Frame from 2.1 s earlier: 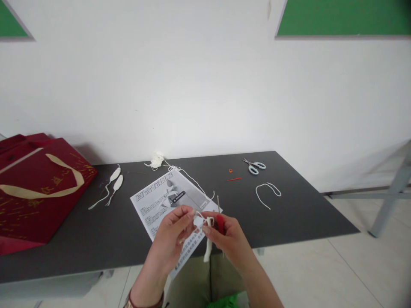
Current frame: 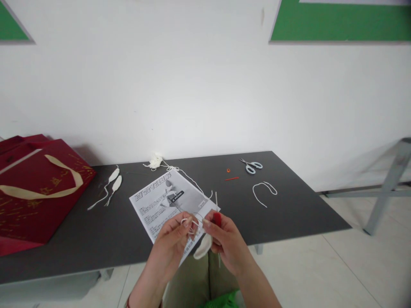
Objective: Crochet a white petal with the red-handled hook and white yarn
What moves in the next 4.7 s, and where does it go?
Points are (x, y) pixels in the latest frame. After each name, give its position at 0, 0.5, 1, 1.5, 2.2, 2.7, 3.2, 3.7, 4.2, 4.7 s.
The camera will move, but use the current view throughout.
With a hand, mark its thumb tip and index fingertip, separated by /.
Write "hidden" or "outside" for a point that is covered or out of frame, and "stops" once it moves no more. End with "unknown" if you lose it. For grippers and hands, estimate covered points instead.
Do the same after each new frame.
red-handled crochet hook: (217, 221) (218, 219) (222, 221) (221, 221) (235, 214) (228, 227) (221, 232) (217, 237) (218, 238) (226, 260)
white crocheted petal with yarn tail: (204, 246) (203, 244) (210, 245) (209, 246) (225, 237) (208, 244) (201, 247) (198, 256) (201, 244) (204, 239)
left hand: (192, 220)/(194, 227) (191, 221)/(196, 225) (201, 237)/(196, 248) (186, 216)/(182, 233) (161, 210)/(156, 218) (150, 196)/(148, 194) (201, 237)/(204, 228) (194, 225)/(192, 234) (196, 225)/(195, 236) (177, 254)/(189, 227)
right hand: (205, 220)/(209, 228) (207, 216)/(210, 225) (212, 217)/(216, 226) (210, 218)/(215, 227) (226, 211)/(227, 220) (211, 227)/(205, 228) (199, 236)/(205, 239) (194, 246)/(195, 246) (200, 242)/(202, 248) (215, 244)/(199, 246)

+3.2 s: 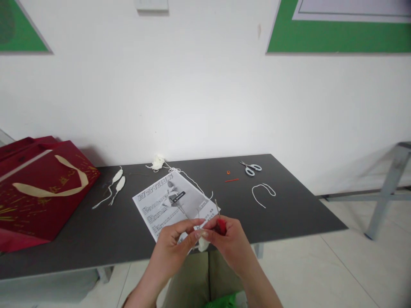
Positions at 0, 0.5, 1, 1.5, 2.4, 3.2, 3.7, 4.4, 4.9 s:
red-handled crochet hook: (222, 226) (218, 230) (219, 232) (224, 248) (236, 218) (226, 220) (221, 205) (238, 190) (244, 194)
white crocheted petal with yarn tail: (203, 241) (200, 249) (203, 239) (205, 234) (217, 223) (212, 232) (210, 221) (192, 211) (195, 214)
left hand: (203, 232)/(205, 225) (196, 221)/(195, 229) (198, 221)/(197, 231) (181, 246)/(191, 223) (190, 245)/(195, 246) (219, 221)/(215, 231) (216, 215)/(215, 219) (196, 206)/(195, 202) (199, 214)/(201, 209)
right hand: (201, 231)/(206, 234) (197, 239)/(196, 240) (201, 238)/(203, 243) (216, 239)/(201, 240) (222, 206)/(226, 221) (209, 214)/(205, 221) (206, 201)/(207, 205) (228, 192)/(227, 190) (200, 229)/(197, 247)

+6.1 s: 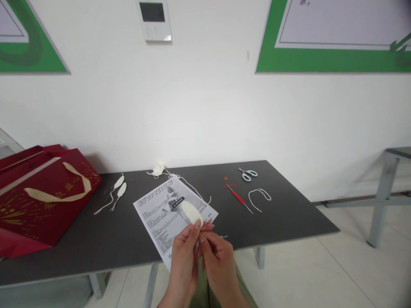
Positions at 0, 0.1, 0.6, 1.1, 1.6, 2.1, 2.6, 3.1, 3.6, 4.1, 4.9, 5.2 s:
white crocheted petal with yarn tail: (192, 213) (195, 213) (213, 222) (212, 222) (211, 226) (192, 216) (188, 222) (183, 233) (181, 238) (195, 255) (200, 268) (198, 255)
left hand: (200, 222)/(206, 223) (202, 225)/(208, 225) (211, 234)/(214, 240) (213, 236)/(218, 239) (217, 240)/(218, 249) (202, 232)/(203, 235) (201, 232)/(204, 233) (202, 234)/(201, 233) (194, 230)/(190, 224) (204, 244)/(205, 234) (213, 259)/(213, 269) (203, 253)/(207, 264)
right hand: (200, 237)/(194, 247) (202, 238)/(195, 248) (210, 226)/(209, 216) (210, 213)/(210, 224) (209, 213)/(205, 214) (203, 233)/(199, 230) (209, 232)/(205, 228) (213, 236)/(207, 235) (236, 231)/(221, 211) (209, 235)/(205, 238) (217, 246)/(218, 248) (211, 241)/(210, 246)

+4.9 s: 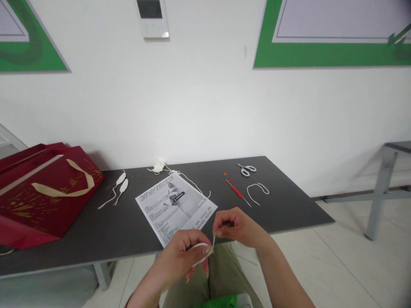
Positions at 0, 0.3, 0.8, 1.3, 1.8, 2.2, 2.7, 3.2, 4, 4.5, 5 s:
white crocheted petal with yarn tail: (199, 253) (197, 243) (182, 253) (182, 260) (198, 258) (186, 244) (175, 264) (180, 272) (188, 275) (188, 272) (185, 277)
left hand: (211, 245)/(211, 254) (202, 241)/(206, 251) (198, 229)/(201, 233) (200, 231)/(200, 238) (208, 257)/(209, 252) (194, 242)/(197, 244) (194, 236)/(195, 239) (201, 242)/(200, 251) (208, 241)/(204, 252) (207, 244)/(204, 252) (203, 244)/(206, 247)
right hand: (215, 233)/(216, 236) (209, 230)/(209, 235) (208, 242)/(205, 250) (205, 250)/(209, 256) (208, 237)/(207, 239) (196, 241)/(196, 246) (206, 255)/(204, 265) (197, 266)/(198, 267) (205, 235)/(208, 245) (204, 231)/(207, 244) (206, 242)/(207, 253)

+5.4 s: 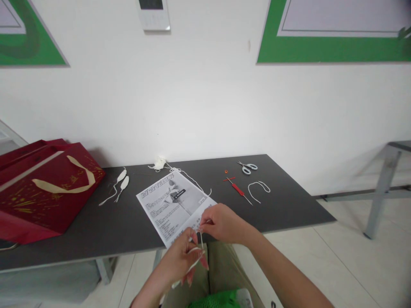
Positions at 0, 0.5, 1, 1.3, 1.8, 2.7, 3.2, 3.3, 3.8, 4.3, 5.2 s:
white crocheted petal with yarn tail: (187, 270) (175, 264) (183, 281) (181, 266) (176, 270) (174, 265) (180, 274) (183, 277) (195, 284) (191, 280) (187, 233)
left hand: (207, 246)/(201, 244) (195, 237)/(198, 240) (208, 259)/(204, 256) (202, 240)/(200, 247) (196, 240)/(200, 240) (194, 234)/(197, 241) (202, 240)/(198, 249) (203, 240)/(200, 249) (210, 246)/(207, 256) (208, 242)/(207, 251) (184, 230)/(185, 223)
right hand: (200, 232)/(203, 236) (208, 258)/(210, 272) (205, 240)/(206, 243) (202, 242)/(205, 252) (205, 253)/(206, 261) (203, 266)/(207, 282) (208, 236)/(202, 229) (208, 230)/(205, 237) (213, 228)/(210, 241) (204, 235)/(205, 243) (211, 240)/(209, 246)

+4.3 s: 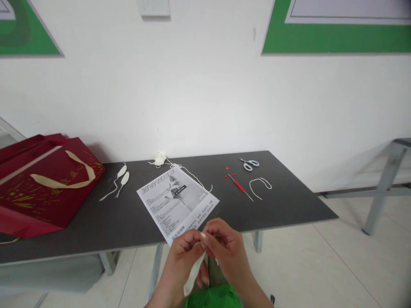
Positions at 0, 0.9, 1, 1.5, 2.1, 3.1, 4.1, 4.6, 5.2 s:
white crocheted petal with yarn tail: (193, 275) (188, 229) (186, 228) (197, 246) (194, 232) (191, 227) (194, 219) stops
left hand: (209, 238)/(209, 247) (185, 226)/(186, 219) (184, 221)/(184, 217) (197, 230)/(198, 227) (197, 225)/(203, 227) (194, 223)/(201, 225) (201, 223)/(204, 222) (198, 220)/(205, 220) (204, 222)/(208, 224)
right hand: (206, 232)/(207, 239) (213, 237)/(211, 241) (207, 244)/(204, 248) (207, 261)/(191, 265) (194, 243)/(192, 266) (193, 241)/(189, 237) (202, 237)/(199, 257) (203, 242)/(195, 246) (201, 240)/(196, 255)

